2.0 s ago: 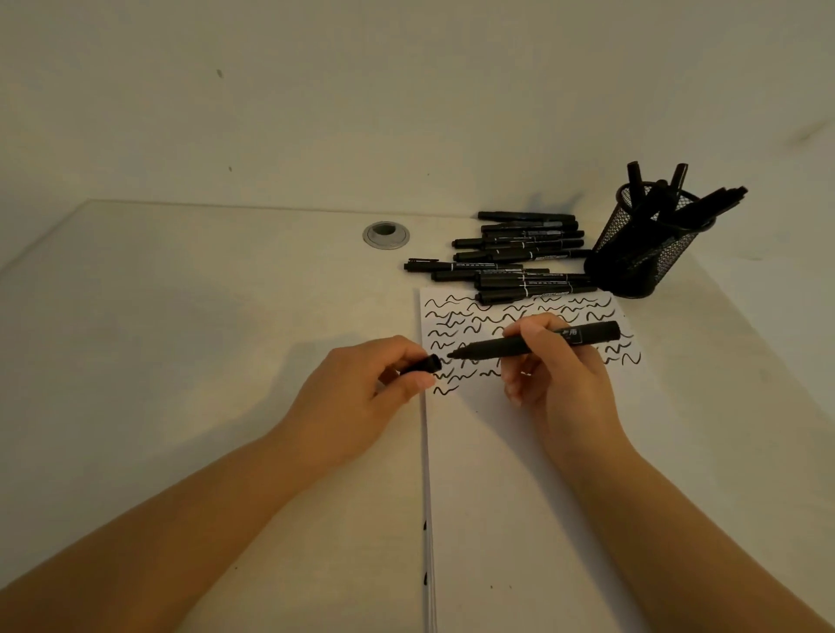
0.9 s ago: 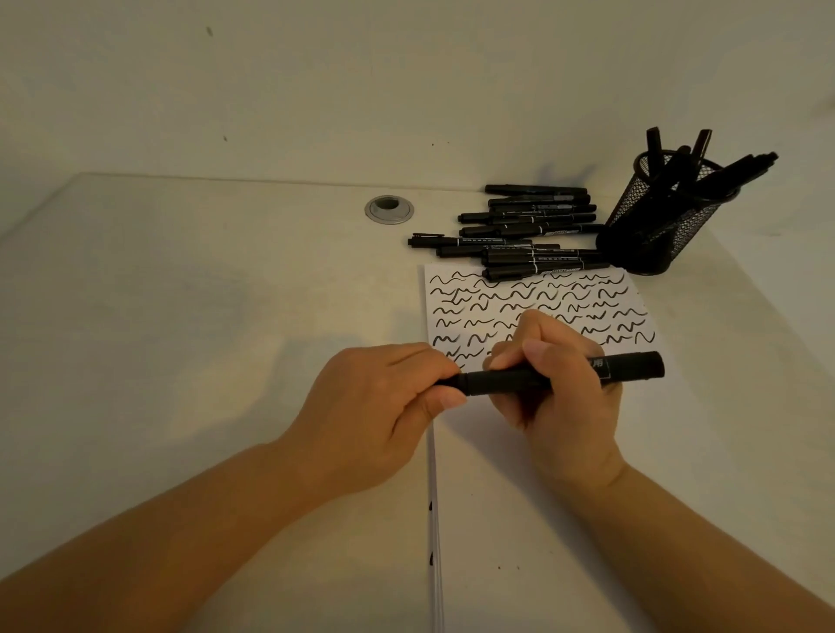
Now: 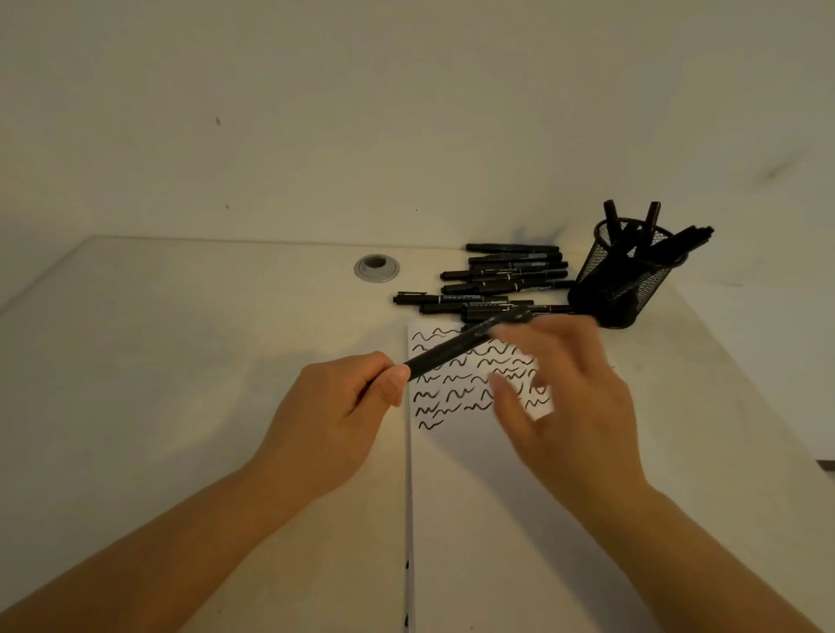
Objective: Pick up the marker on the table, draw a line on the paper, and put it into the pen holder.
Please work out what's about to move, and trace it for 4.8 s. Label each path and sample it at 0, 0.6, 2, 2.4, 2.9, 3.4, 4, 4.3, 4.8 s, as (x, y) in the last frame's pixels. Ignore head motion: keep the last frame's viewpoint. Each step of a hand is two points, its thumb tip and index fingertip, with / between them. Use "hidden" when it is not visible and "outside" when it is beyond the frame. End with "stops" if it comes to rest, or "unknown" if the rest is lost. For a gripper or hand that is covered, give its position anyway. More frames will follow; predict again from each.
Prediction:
thick black marker: (450, 348) (677, 165) hidden hidden hidden hidden hidden hidden hidden
thick black marker: (515, 258) (515, 258) (516, 199) (529, 281) (524, 406) (533, 436) (524, 387) (517, 403) (556, 386)
left hand: (407, 368)/(394, 407) (510, 213)/(513, 250) (488, 204)/(486, 209) (478, 306)/(480, 322) (456, 422)/(439, 409) (466, 450)/(466, 506) (398, 363)/(414, 389) (411, 381)/(423, 404) (413, 389)/(425, 402)
right hand: (487, 365)/(486, 325) (666, 161)/(683, 137) (630, 177)/(620, 161) (513, 271)/(488, 292) (470, 378)/(474, 404) (483, 407)/(510, 453) (476, 376)/(479, 379) (470, 396)/(479, 408) (508, 368)/(519, 377)

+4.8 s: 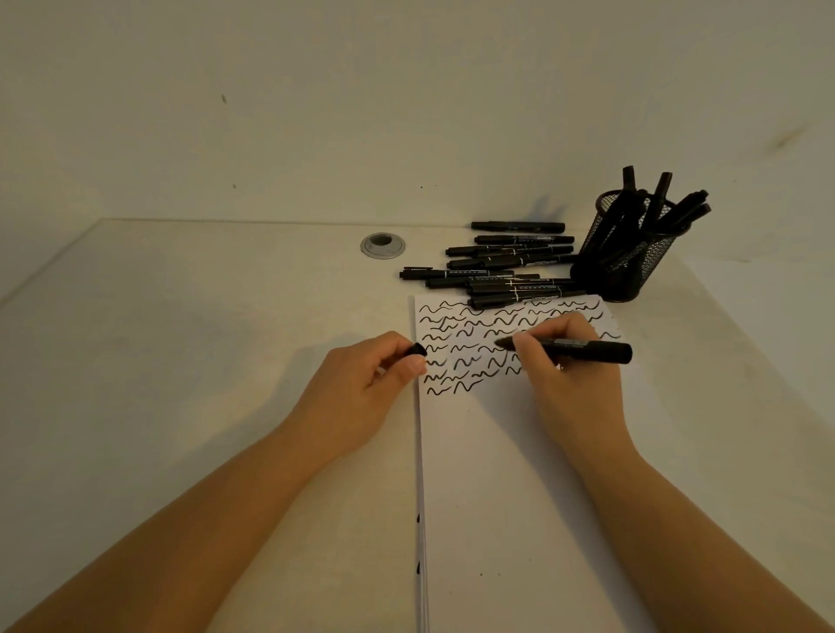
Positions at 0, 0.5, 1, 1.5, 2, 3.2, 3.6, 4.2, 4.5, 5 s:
thick black marker: (562, 348) (533, 353) (513, 375) (540, 386) (543, 399) (753, 139) (688, 190) hidden hidden hidden
black twin-tip marker: (511, 261) (511, 261) (511, 261) (511, 261) (511, 261) (511, 261) (511, 261) (512, 256) (507, 245) (576, 284)
left hand: (421, 354)/(433, 366) (435, 376)/(445, 372) (446, 385)/(453, 377) (473, 394)/(471, 405) (471, 405)/(470, 445) (499, 223)/(497, 226) (493, 259)/(480, 248) (489, 251)/(479, 249) (478, 235)/(470, 240) (505, 315)/(520, 337)
right hand: (515, 333)/(526, 341) (512, 343)/(498, 353) (497, 360)/(485, 380) (513, 360)/(500, 397) (516, 369)/(497, 409) (733, 144)/(777, 91) (677, 186)/(715, 131) (656, 212)/(658, 190) (662, 226)/(659, 210) (554, 270)/(523, 288)

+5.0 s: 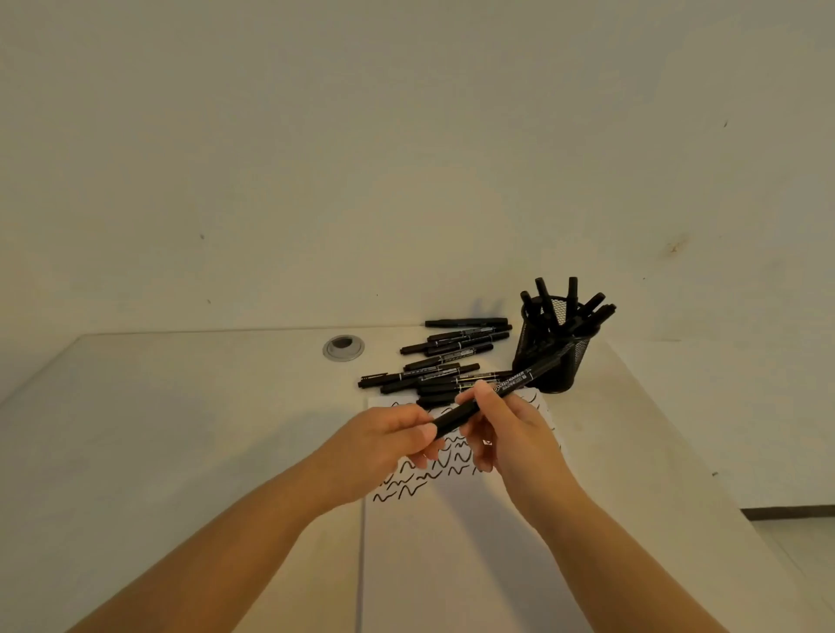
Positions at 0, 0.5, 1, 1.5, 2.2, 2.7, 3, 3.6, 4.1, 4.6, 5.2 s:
black twin-tip marker: (496, 393) (481, 427) (493, 448) (498, 450) (507, 446) (498, 452) (479, 461) (471, 470) (434, 447) (484, 414) (605, 293)
left hand: (434, 426)/(445, 447) (420, 452)/(412, 467) (389, 444)/(397, 455) (385, 455)/(400, 469) (406, 479)/(412, 480) (407, 479)/(417, 481) (417, 487)/(421, 491) (416, 488)/(421, 526) (404, 461)/(405, 495) (463, 440)/(447, 447) (442, 394)/(442, 379)
right hand: (474, 382)/(450, 399) (468, 403)/(448, 432) (457, 448)/(451, 462) (462, 450)/(461, 467) (483, 440)/(470, 452) (464, 455)/(456, 465) (441, 464)/(450, 469) (428, 472)/(438, 479) (426, 463)/(428, 457) (479, 430)/(479, 413) (607, 285)/(649, 229)

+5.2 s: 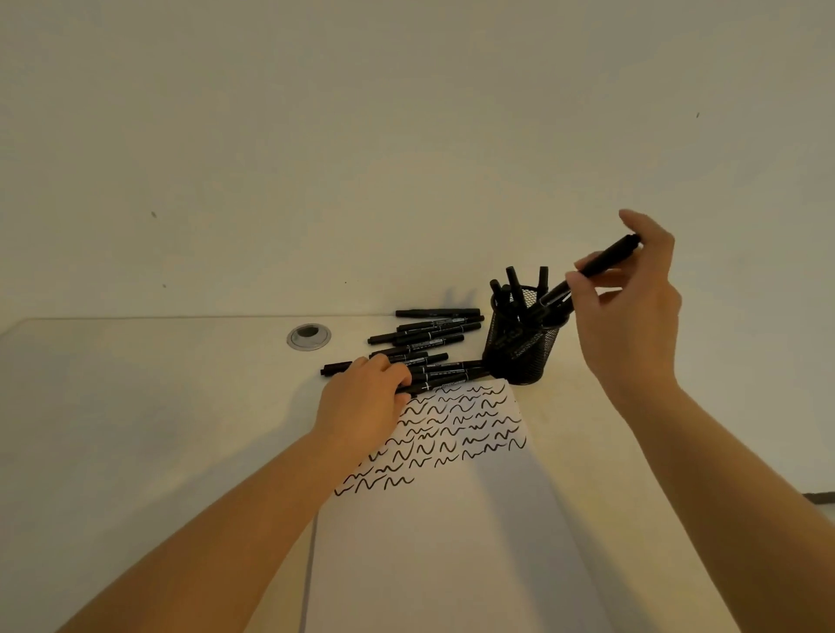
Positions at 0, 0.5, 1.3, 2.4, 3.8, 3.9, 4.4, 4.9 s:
black twin-tip marker: (574, 282) (536, 314) hidden hidden hidden hidden hidden hidden
black twin-tip marker: (441, 381) (441, 383) (458, 381) (492, 435) (474, 455) (472, 454) (446, 477) (440, 485)
left hand: (409, 384)/(411, 370) (415, 385)/(410, 370) (427, 434)/(443, 453) (375, 454)/(374, 444) (390, 489)/(392, 477) (392, 487)/(393, 478) (399, 499)/(400, 507) (394, 509)/(399, 544)
right hand: (575, 273)/(618, 214) (541, 302)/(537, 265) (431, 384)/(408, 401) (457, 436)/(453, 440) (462, 448)/(448, 456) (457, 450)/(452, 457) (429, 481)/(429, 478) (417, 487)/(425, 486)

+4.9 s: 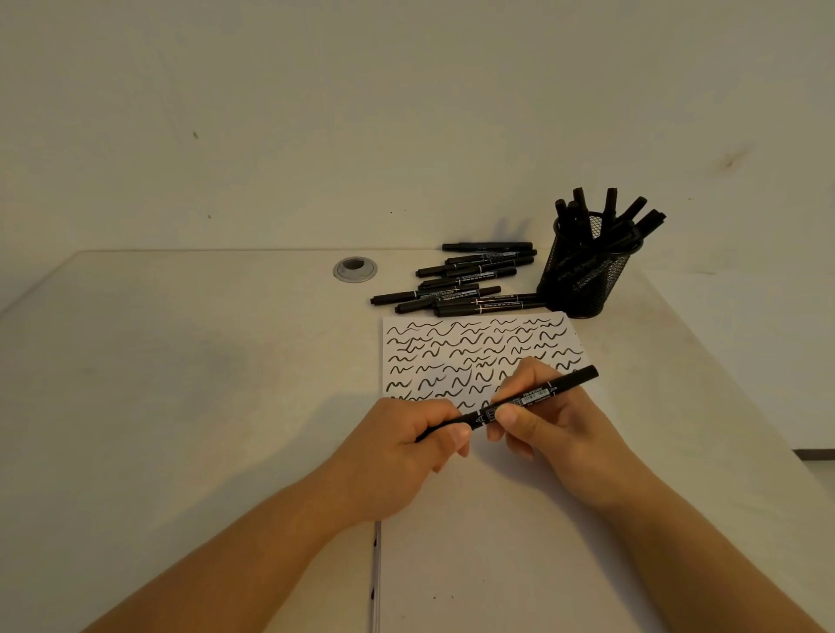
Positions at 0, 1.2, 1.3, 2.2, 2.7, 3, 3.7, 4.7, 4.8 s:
black twin-tip marker: (511, 405) (679, 199) (683, 198) (604, 244) hidden hidden hidden hidden hidden
black twin-tip marker: (489, 308) (489, 308) (489, 308) (489, 308) (495, 263) (563, 320) (621, 327) (620, 357) (619, 357)
left hand: (465, 425)/(473, 458) (471, 303)/(474, 291) (465, 307)/(464, 293) (452, 305)/(451, 295) (443, 278)/(447, 271) (491, 345)/(514, 356) (447, 345)/(451, 372) (450, 370)/(450, 388) (459, 373)/(456, 393)
right hand: (490, 405)/(497, 405) (687, 183)/(694, 169) (695, 177)/(697, 171) (603, 221)/(602, 205) (583, 256)/(572, 268) (550, 300)/(522, 323) (589, 316)/(581, 332) (576, 348)/(571, 352) (572, 350)/(567, 356)

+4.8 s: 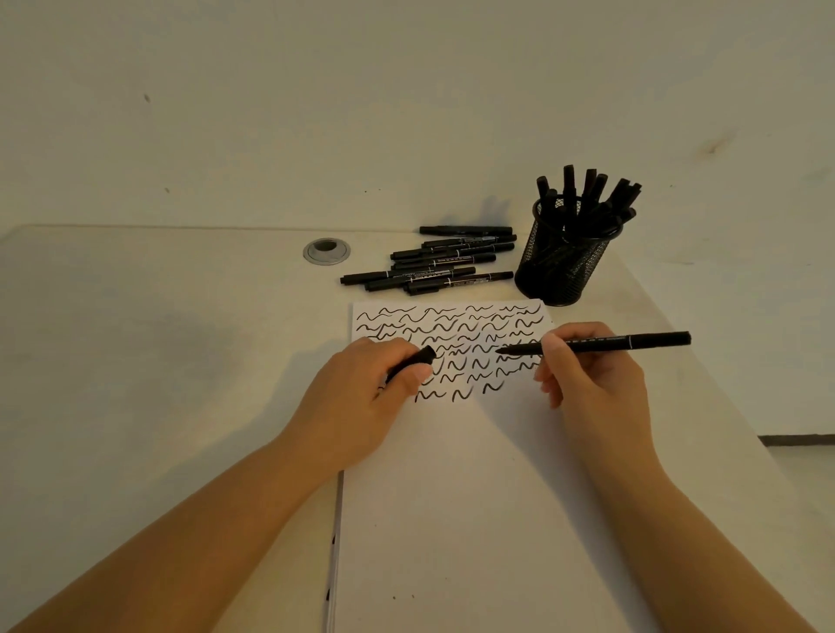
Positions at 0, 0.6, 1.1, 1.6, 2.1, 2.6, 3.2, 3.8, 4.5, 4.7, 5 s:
black twin-tip marker: (594, 345) (550, 362) (525, 373) (525, 377) (501, 342) (622, 171) (593, 188) (570, 213) hidden hidden hidden
black twin-tip marker: (459, 282) (459, 282) (459, 282) (459, 282) (459, 282) (461, 280) (459, 284) (461, 274) (541, 310) (542, 330) (546, 355)
left hand: (428, 360)/(424, 381) (463, 393)/(460, 394) (465, 391)/(460, 410) (470, 402)/(471, 436) (473, 356)/(454, 393) (435, 274)/(437, 269) (430, 283)/(428, 270) (420, 268)/(420, 259) (469, 337)/(494, 340) (478, 360)/(499, 386) (490, 404)/(508, 452)
right hand: (546, 337)/(540, 343) (533, 353)/(522, 367) (503, 381)/(493, 381) (498, 382)/(494, 382) (493, 366)/(480, 338) (609, 172)/(615, 151) (591, 177)/(637, 103) (564, 205)/(575, 193) (520, 294)/(496, 294) (516, 318)/(488, 345) (518, 355)/(488, 387)

